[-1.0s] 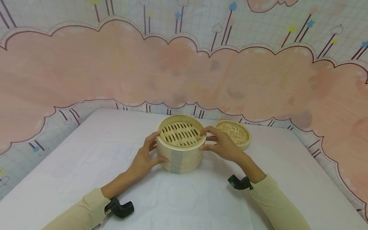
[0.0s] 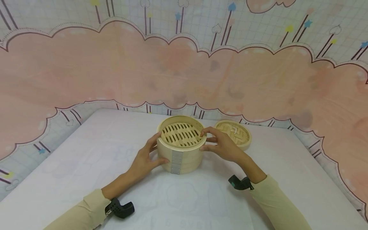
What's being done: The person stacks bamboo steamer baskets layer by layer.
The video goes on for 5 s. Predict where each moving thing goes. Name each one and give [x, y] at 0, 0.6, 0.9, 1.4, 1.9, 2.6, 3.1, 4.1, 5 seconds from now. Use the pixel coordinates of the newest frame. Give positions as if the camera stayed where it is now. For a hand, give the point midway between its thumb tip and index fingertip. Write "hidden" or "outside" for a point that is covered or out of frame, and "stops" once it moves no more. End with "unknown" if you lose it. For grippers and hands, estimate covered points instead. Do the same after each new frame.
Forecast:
woven bamboo steamer lid: [234, 134] [234, 134] [234, 134] [234, 134] [234, 134] [234, 134] [232, 136] [232, 136] [235, 123]
right hand: [196, 142] [199, 137] [213, 129] [232, 126] [243, 128] [243, 140] [241, 144] [240, 144] [245, 133]

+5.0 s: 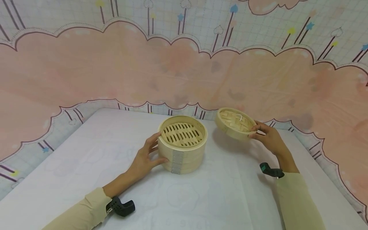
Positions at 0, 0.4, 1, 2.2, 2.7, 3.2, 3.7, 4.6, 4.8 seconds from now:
woven bamboo steamer lid: [236, 123] [235, 120] [229, 120] [215, 122] [210, 121] [206, 121] [202, 122] [196, 123] [195, 123]
right hand: [246, 134] [246, 131] [241, 129] [228, 130] [223, 130] [221, 130] [216, 131] [211, 131] [209, 132]

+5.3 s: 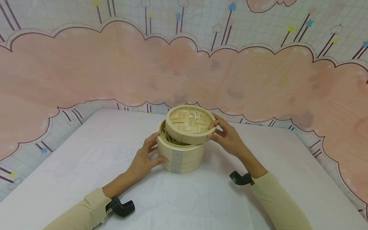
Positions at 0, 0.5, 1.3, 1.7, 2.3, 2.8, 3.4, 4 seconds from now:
woven bamboo steamer lid: [190, 124] [187, 126] stops

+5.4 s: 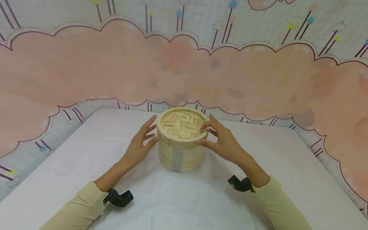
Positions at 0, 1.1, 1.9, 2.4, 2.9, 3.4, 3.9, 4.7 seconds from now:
left hand: [154, 128] [159, 132] [162, 136] [164, 137] stops

